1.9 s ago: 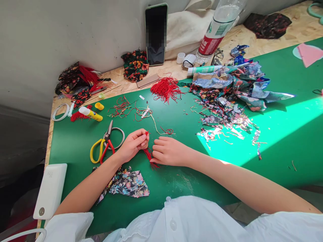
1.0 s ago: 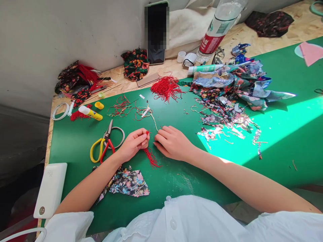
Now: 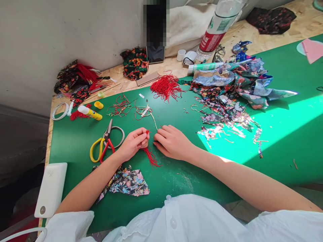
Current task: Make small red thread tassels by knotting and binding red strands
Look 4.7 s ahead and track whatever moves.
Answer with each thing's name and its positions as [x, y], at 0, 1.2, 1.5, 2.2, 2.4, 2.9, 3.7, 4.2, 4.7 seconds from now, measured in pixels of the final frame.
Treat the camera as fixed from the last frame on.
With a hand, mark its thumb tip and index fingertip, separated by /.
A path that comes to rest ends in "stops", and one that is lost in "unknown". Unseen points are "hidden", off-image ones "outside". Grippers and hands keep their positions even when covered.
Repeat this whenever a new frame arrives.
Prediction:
right hand: [154, 141]/[159, 141] [154, 142]/[158, 141] [154, 141]/[159, 141] [160, 132]/[163, 130] [161, 132]/[164, 129] [164, 127]/[167, 129] [153, 142]/[155, 140] [154, 141]/[153, 139] [153, 146]/[154, 147]

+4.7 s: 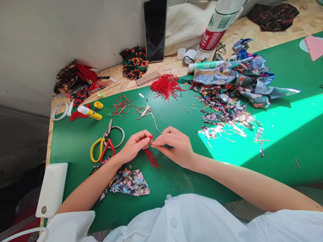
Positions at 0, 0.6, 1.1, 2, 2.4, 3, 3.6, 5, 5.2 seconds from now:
red thread tassel: [149, 154] [149, 154] [150, 155] [152, 159] [150, 157] [145, 151] [142, 149] [153, 154] [153, 153]
small bunch of loose red threads: hidden hidden hidden hidden hidden [165, 81] [158, 130] [158, 129] [155, 126]
left hand: [150, 138]/[150, 141] [152, 141]/[151, 146] [153, 142]/[150, 148] [156, 146]/[159, 150] [152, 145]/[153, 151] [145, 136]/[146, 143] [137, 137]/[142, 143] [152, 129]/[154, 137] [153, 130]/[154, 136]
right hand: [153, 146]/[154, 146] [153, 143]/[154, 144] [151, 147]/[153, 138] [156, 142]/[160, 149] [157, 124]/[159, 125] [166, 77]/[167, 80] [162, 123]/[161, 127] [163, 126]/[164, 128] [162, 127]/[163, 130]

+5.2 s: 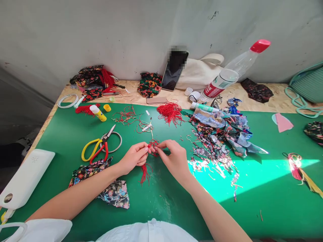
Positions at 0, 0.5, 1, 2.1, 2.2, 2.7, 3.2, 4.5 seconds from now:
right hand: [158, 147]/[158, 149] [155, 150]/[154, 151] [153, 154]/[153, 157] [151, 150]/[152, 153] [151, 149]/[153, 153] [151, 150]/[151, 153] [152, 151]/[152, 152] [154, 149]/[154, 153]

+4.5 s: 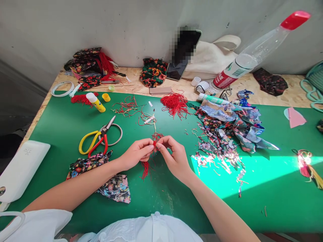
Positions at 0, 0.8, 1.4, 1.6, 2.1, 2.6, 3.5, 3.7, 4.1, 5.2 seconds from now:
left hand: [156, 145]/[153, 151] [156, 145]/[152, 151] [156, 145]/[151, 151] [156, 145]/[152, 152] [156, 147]/[150, 153] [158, 151]/[149, 155] [158, 152]/[155, 159] [158, 152]/[154, 159] [156, 155]/[158, 162] [157, 147]/[153, 153]
right hand: [158, 142]/[157, 147] [157, 143]/[158, 149] [156, 145]/[157, 148] [157, 144]/[157, 148] [155, 150]/[151, 147] [154, 150]/[155, 153] [157, 145]/[162, 156] [157, 146]/[162, 157] [160, 141]/[160, 145] [161, 141]/[159, 139]

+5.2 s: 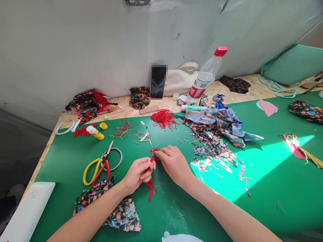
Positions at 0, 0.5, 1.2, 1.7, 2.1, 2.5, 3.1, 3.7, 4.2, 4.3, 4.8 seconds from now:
red thread tassel: [150, 183] [150, 183] [149, 181] [148, 180] [147, 180] [146, 178] [145, 178] [146, 181] stops
left hand: [153, 161]/[151, 168] [154, 160]/[152, 166] [153, 158]/[152, 164] [151, 157]/[151, 163] [149, 155]/[153, 159] [147, 154]/[151, 156] [145, 153]/[149, 155] [150, 156]/[152, 161] [149, 158]/[152, 163] [149, 159]/[152, 164] [152, 162]/[153, 168]
right hand: [158, 155]/[155, 154] [158, 154]/[157, 156] [158, 155]/[157, 159] [155, 159]/[154, 160] [155, 160]/[152, 161] [155, 160]/[154, 160] [158, 162]/[159, 165] [155, 161]/[154, 157] [156, 160]/[150, 159] [156, 160]/[150, 158] [152, 160]/[155, 164]

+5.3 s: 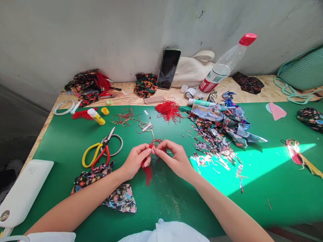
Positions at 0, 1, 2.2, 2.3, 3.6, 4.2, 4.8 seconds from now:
left hand: [152, 147]/[153, 154] [155, 150]/[151, 156] [157, 159]/[153, 166] [156, 160]/[153, 166] [156, 158]/[153, 166] [154, 156]/[154, 165] [153, 152]/[151, 160]
right hand: [156, 148]/[157, 153] [155, 150]/[155, 153] [154, 157]/[158, 158] [154, 157]/[157, 159] [156, 155]/[160, 163] [161, 143]/[161, 143] [166, 142]/[167, 143]

